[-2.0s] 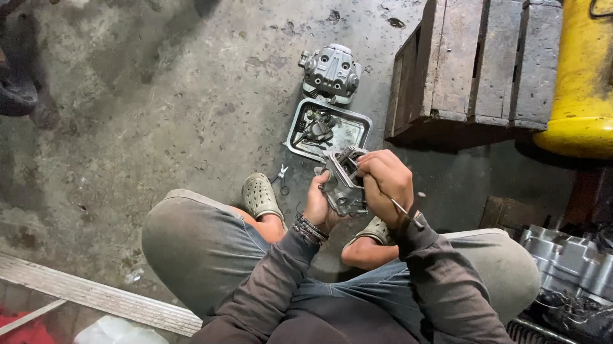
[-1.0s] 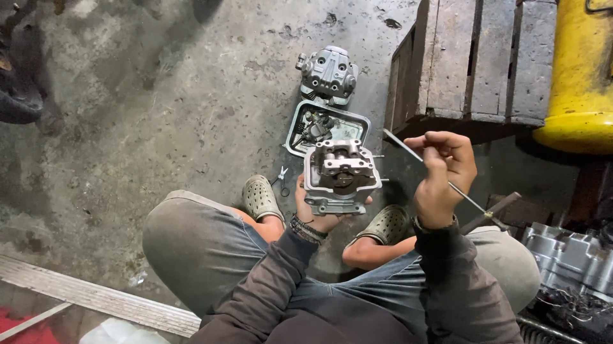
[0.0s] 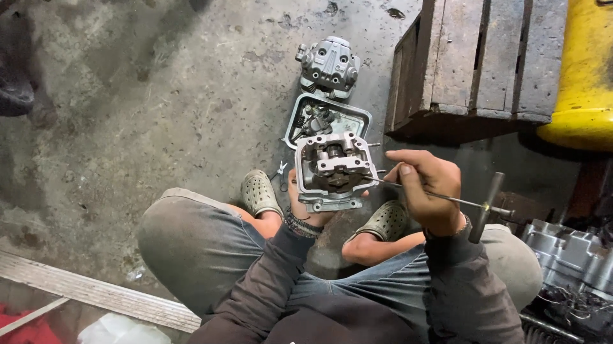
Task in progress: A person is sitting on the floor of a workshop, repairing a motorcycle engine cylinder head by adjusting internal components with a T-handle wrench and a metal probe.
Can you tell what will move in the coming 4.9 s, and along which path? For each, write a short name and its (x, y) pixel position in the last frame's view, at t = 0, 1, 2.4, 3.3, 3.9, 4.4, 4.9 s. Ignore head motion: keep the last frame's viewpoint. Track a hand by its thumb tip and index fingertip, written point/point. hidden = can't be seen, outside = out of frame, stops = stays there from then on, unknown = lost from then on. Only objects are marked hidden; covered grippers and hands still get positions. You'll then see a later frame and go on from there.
open aluminum cylinder head with camshaft: (334, 171) (337, 170) (347, 172) (347, 174) (342, 174) (335, 171) (333, 163)
metal T-handle wrench: (444, 196) (437, 193) (430, 162) (433, 179) (439, 186) (429, 187) (405, 199)
left hand: (299, 157)/(342, 141) (301, 163)/(340, 149) (314, 160)/(353, 161) (311, 161)/(347, 153) (306, 167)/(340, 148) (298, 172)/(325, 157) (297, 167)/(323, 162)
right hand: (405, 164)/(387, 157) (407, 157)/(394, 147) (399, 139)/(387, 136) (398, 150)/(384, 144) (401, 156)/(390, 151) (369, 174)/(373, 163) (360, 183)/(349, 187)

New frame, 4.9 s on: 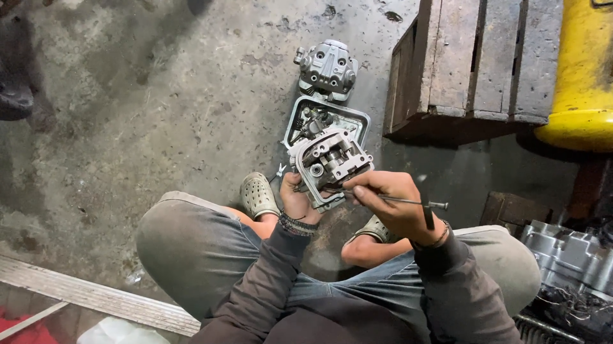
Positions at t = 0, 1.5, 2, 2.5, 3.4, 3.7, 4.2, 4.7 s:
open aluminum cylinder head with camshaft: (330, 165) (341, 184) (341, 185) (341, 189) stops
metal T-handle wrench: (402, 201) (475, 186) (444, 206) (462, 206) (447, 189) stops
left hand: (295, 170)/(321, 164) (299, 177)/(329, 162) (297, 172)/(330, 159) (297, 178)/(321, 174) (304, 184)/(318, 194) (307, 186)/(327, 193) stops
right hand: (357, 185)/(346, 189) (437, 164)/(428, 150) (409, 177)/(388, 177) (429, 174)/(409, 180) (409, 166)/(394, 161) (405, 162)/(389, 159) (406, 165)/(390, 160) (412, 161)/(399, 148)

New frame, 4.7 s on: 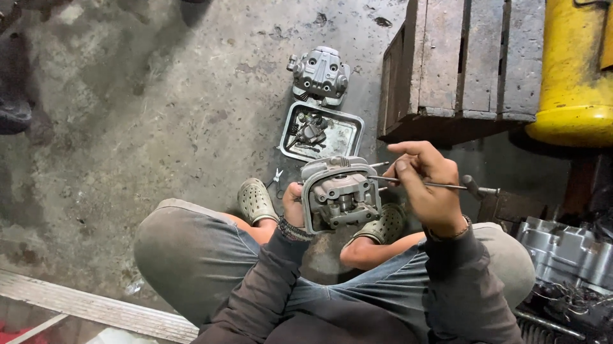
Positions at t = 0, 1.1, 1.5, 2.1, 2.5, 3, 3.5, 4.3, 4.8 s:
open aluminum cylinder head with camshaft: (340, 194) (339, 192) (340, 191) (338, 183) (327, 171) (341, 192) (340, 191) (348, 194) (346, 195)
metal T-handle wrench: (436, 185) (435, 178) (428, 178) (484, 168) (461, 171) (470, 175) (446, 186) (437, 171) (430, 160)
left hand: (302, 187)/(321, 195) (303, 182)/(321, 183) (301, 182)/(321, 180) (303, 181)/(326, 160) (289, 178)/(320, 146) (301, 183)/(321, 181) (305, 179)/(322, 182) (310, 179)/(327, 185) (306, 182)/(331, 172)
right hand: (401, 161)/(389, 149) (401, 156)/(390, 140) (392, 159)/(381, 144) (467, 136)/(457, 129) (434, 145)/(428, 132) (440, 149)/(434, 135) (414, 160)/(400, 148) (404, 153)/(388, 149) (393, 142)/(390, 139)

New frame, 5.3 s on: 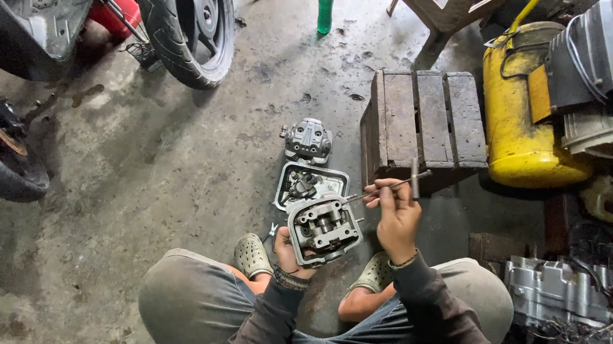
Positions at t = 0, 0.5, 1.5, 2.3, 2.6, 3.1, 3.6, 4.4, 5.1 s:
right hand: (386, 187)/(378, 184) (378, 189)/(371, 185) (372, 189)/(372, 185) (372, 188)/(370, 186) (371, 187)/(370, 185) (369, 190)/(367, 195) stops

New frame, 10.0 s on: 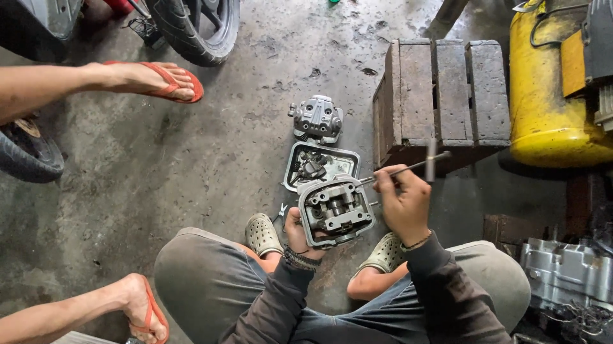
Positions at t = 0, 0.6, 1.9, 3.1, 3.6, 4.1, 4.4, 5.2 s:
metal T-handle wrench: (408, 167) (408, 169) (405, 168) (407, 173) (402, 172) (407, 170) (406, 174) (473, 177)
right hand: (381, 171)/(375, 178) (383, 170)/(377, 178) (380, 172)/(375, 179) (381, 174)/(374, 183) (374, 176)/(367, 182) (378, 174)/(378, 160) (373, 179)/(369, 170) (451, 169)/(449, 158)

